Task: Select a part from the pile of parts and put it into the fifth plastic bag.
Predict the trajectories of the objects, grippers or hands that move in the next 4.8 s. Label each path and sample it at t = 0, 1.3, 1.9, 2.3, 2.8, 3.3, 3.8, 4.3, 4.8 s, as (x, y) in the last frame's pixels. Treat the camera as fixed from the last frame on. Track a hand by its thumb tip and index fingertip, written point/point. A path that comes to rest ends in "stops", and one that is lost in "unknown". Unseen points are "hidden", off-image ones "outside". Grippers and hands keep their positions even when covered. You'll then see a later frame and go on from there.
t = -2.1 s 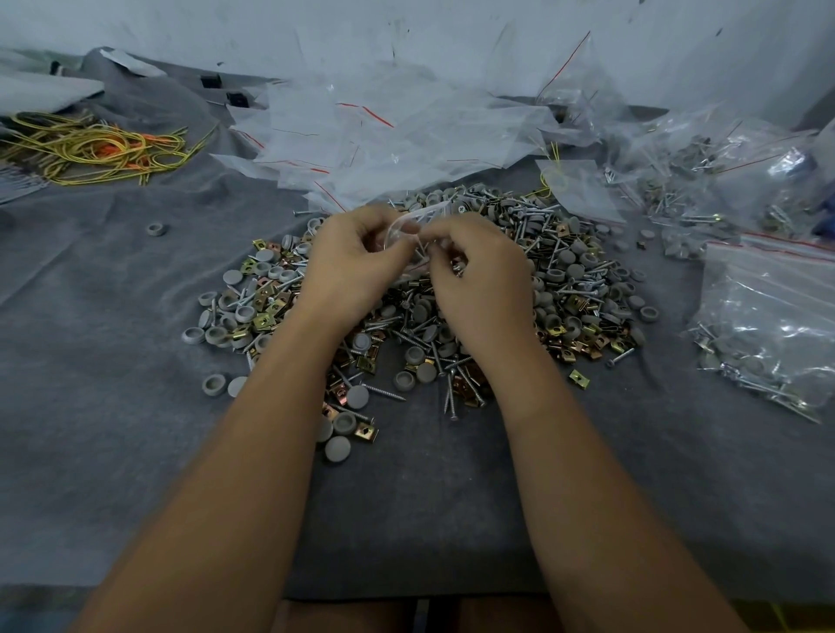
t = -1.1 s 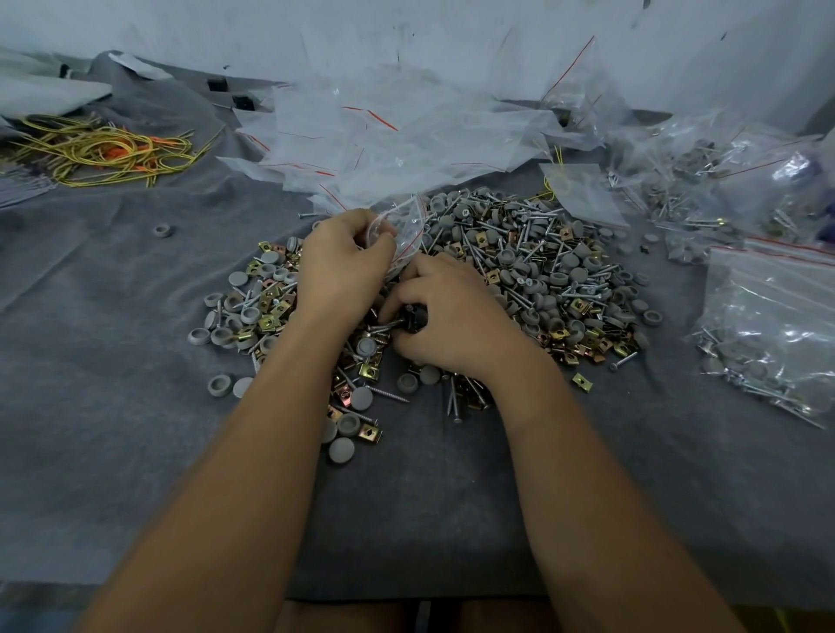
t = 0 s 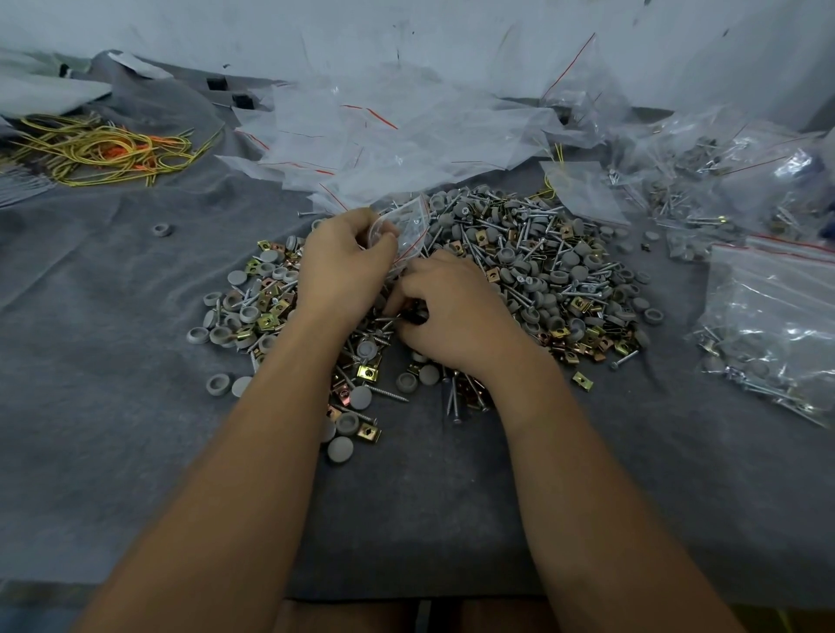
clear zip bag with red stripe: (406, 232) (420, 241) (421, 239) (407, 228) (402, 228) (405, 227) (414, 233) (419, 239) (419, 244)
left hand: (384, 235)/(394, 245) (414, 227)/(428, 236) (418, 221)/(425, 237) (377, 211)/(379, 237) (371, 212)/(373, 237) (375, 214)/(378, 238) (394, 220)/(400, 240) (414, 223)/(429, 232) (413, 222)/(430, 234)
right hand: (394, 322)/(384, 313) (431, 251)/(425, 233) (423, 253)/(414, 245) (489, 240)/(463, 233) (437, 274)/(429, 261) (442, 268)/(437, 265) (459, 234)/(444, 217) (432, 251)/(419, 235) (422, 243)/(411, 231)

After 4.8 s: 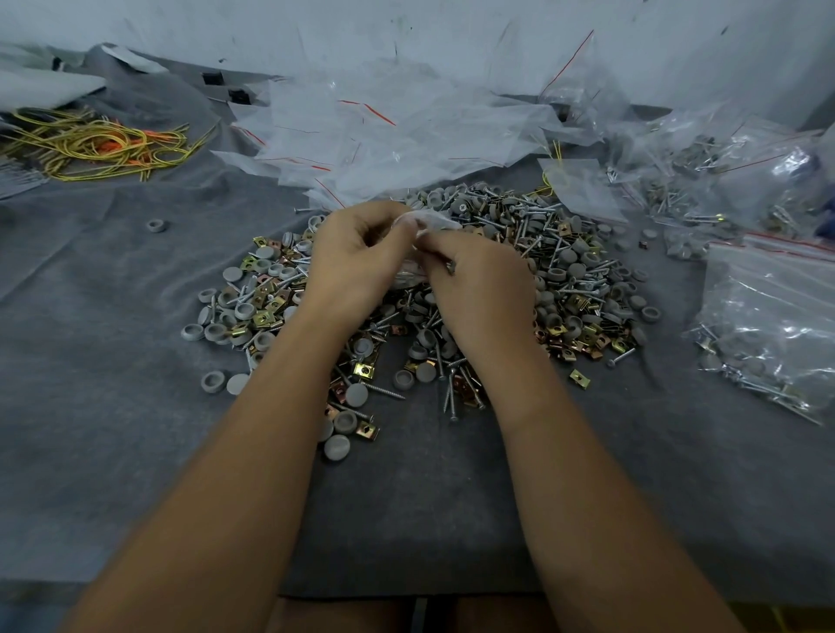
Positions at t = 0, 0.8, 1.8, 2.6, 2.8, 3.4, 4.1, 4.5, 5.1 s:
clear zip bag with red stripe: (416, 240) (291, 170) (398, 220) (397, 223) (400, 220) (412, 228) (407, 227) (388, 216) (393, 219)
left hand: (410, 218)/(428, 231) (252, 161)/(271, 152) (372, 213)/(383, 231) (374, 212)/(385, 234) (375, 212)/(385, 234) (397, 213)/(402, 216) (377, 210)/(397, 214) (356, 208)/(379, 206) (361, 208)/(383, 206)
right hand: (419, 239)/(408, 227) (424, 271)/(409, 254) (417, 266)/(435, 265) (415, 256)/(431, 260) (429, 251)/(437, 258) (434, 230)/(437, 236) (438, 216)/(432, 207) (427, 271)/(423, 259) (400, 273)/(411, 261)

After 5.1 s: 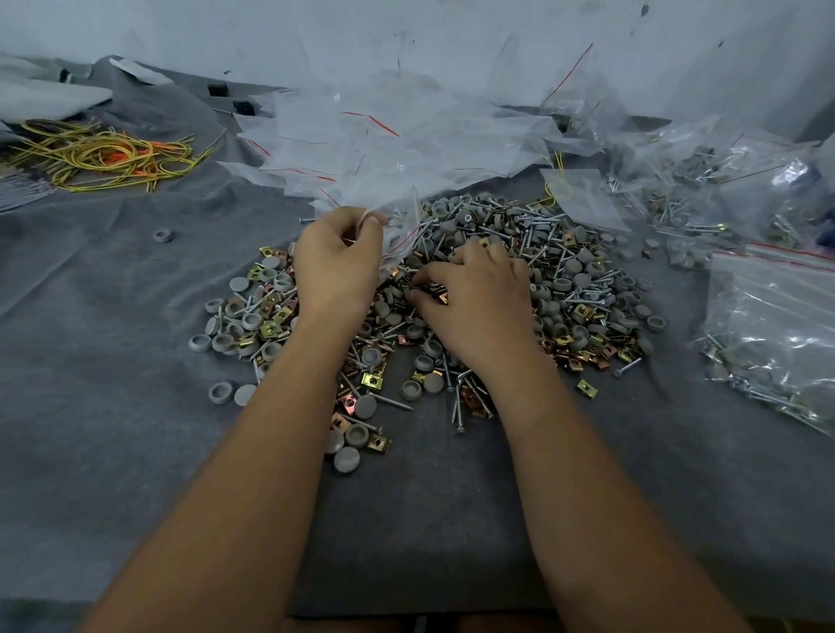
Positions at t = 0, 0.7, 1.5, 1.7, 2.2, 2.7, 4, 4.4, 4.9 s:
clear zip bag with red stripe: (399, 230) (405, 233) (418, 246) (418, 248) (409, 234) (410, 235) (417, 249) (416, 248) (415, 241)
left hand: (368, 218)/(390, 217) (374, 221)/(394, 220) (399, 228)/(417, 237) (395, 226)/(415, 230) (379, 222)/(401, 223) (382, 224)/(402, 226) (401, 229)/(414, 225) (392, 223)/(406, 224) (390, 222)/(402, 224)
right hand: (406, 283)/(417, 271) (423, 264)/(420, 260) (420, 249)/(417, 235) (440, 236)/(433, 221) (442, 273)/(437, 278) (425, 296)/(425, 286) (424, 257)/(419, 245) (433, 248)/(427, 227) (436, 246)/(434, 234)

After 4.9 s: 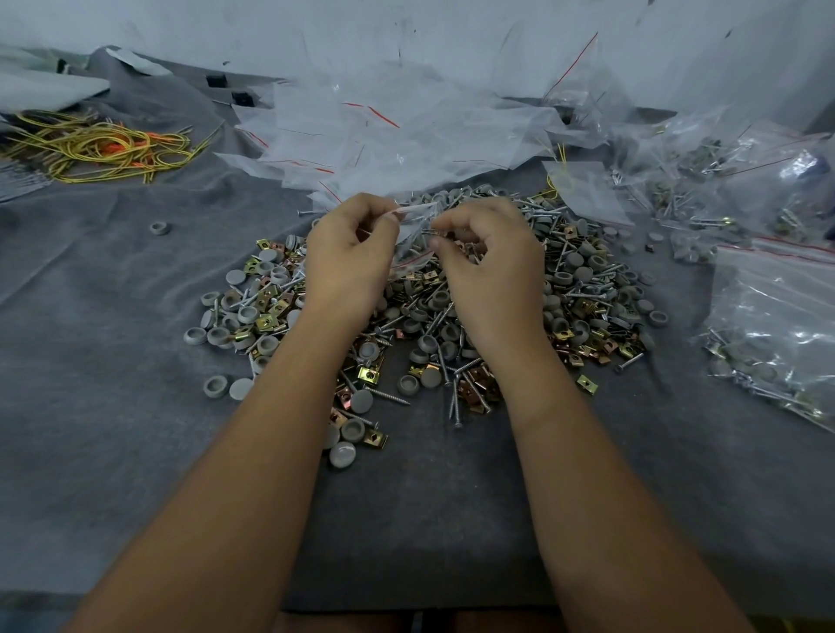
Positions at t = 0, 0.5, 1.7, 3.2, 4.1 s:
clear zip bag with red stripe: (414, 234) (417, 241) (387, 225) (417, 249) (420, 257)
left hand: (387, 214)/(400, 216) (396, 219)/(414, 223) (362, 211)/(381, 210) (407, 220)/(419, 222) (418, 234)/(420, 230)
right hand: (434, 239)/(432, 226) (420, 245)/(418, 235) (362, 372)/(370, 331) (440, 240)/(435, 240) (447, 235)/(439, 230)

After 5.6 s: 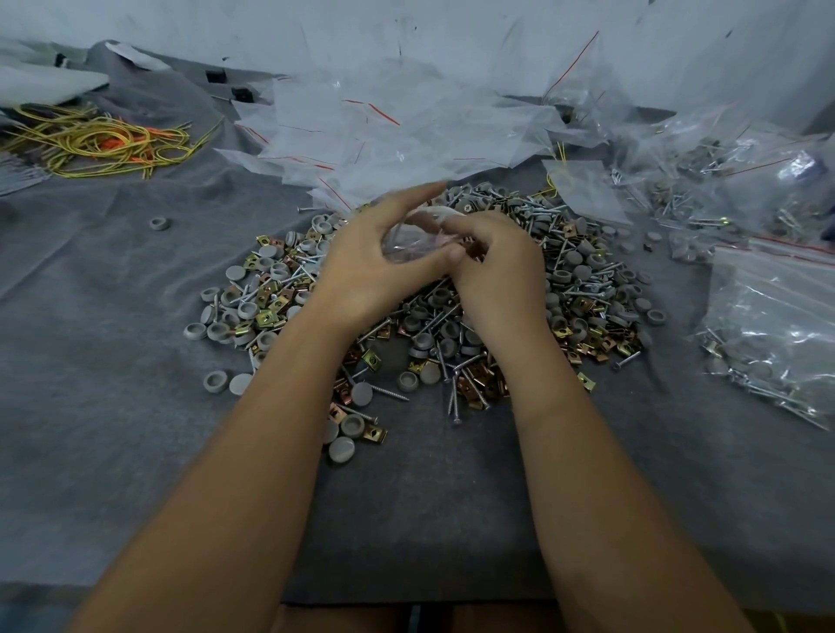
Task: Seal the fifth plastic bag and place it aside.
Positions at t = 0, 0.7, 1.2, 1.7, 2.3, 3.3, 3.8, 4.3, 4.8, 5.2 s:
clear zip bag with red stripe: (417, 238) (399, 227) (422, 255) (420, 269) (423, 276) (432, 258) (434, 260) stops
left hand: (457, 249)/(446, 188) (349, 166)/(372, 158) (382, 181)/(409, 180) (427, 238)/(421, 184) (422, 247)/(441, 213) (389, 193)/(400, 197) (392, 195)/(404, 196) (401, 200)/(412, 202) (409, 194)/(415, 200) (412, 200)/(418, 208)
right hand: (446, 236)/(438, 216) (467, 204)/(467, 187) (459, 226)/(491, 181) (434, 227)/(436, 202) (427, 230)/(430, 231) (483, 203)/(482, 191) (486, 202)/(483, 201) (463, 206)/(470, 199) (453, 213)/(463, 205) (450, 217)/(459, 206)

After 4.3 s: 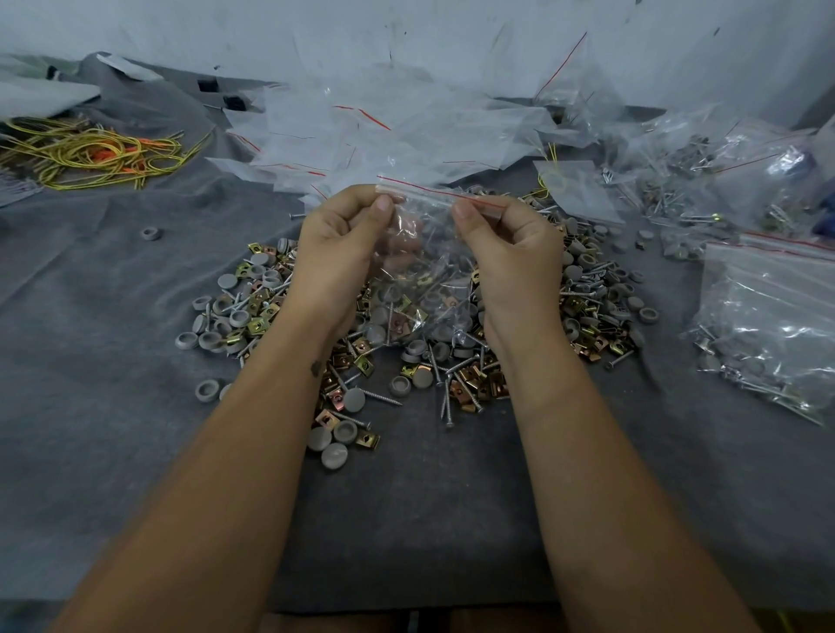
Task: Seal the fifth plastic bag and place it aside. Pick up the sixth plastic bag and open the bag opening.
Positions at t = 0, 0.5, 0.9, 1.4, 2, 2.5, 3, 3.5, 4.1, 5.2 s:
clear zip bag with red stripe: (424, 264) (424, 268) (422, 270) (423, 273) (420, 272) (421, 275) (422, 282) (410, 272) (453, 251) (790, 306)
left hand: (389, 205)/(400, 206) (397, 199)/(403, 205) (400, 204)/(406, 213) (414, 215)/(414, 218) (406, 211)/(415, 211) (416, 215)/(417, 219) (425, 226)/(429, 221) (394, 209)/(379, 215) (415, 218)/(429, 220) (713, 299)/(702, 255)
right hand: (451, 209)/(458, 203) (441, 217)/(450, 209) (439, 220)/(446, 210) (428, 226)/(440, 213) (441, 218)/(441, 212) (431, 226)/(437, 212) (430, 230)/(433, 218) (448, 221)/(451, 215) (517, 201)/(516, 191) outside

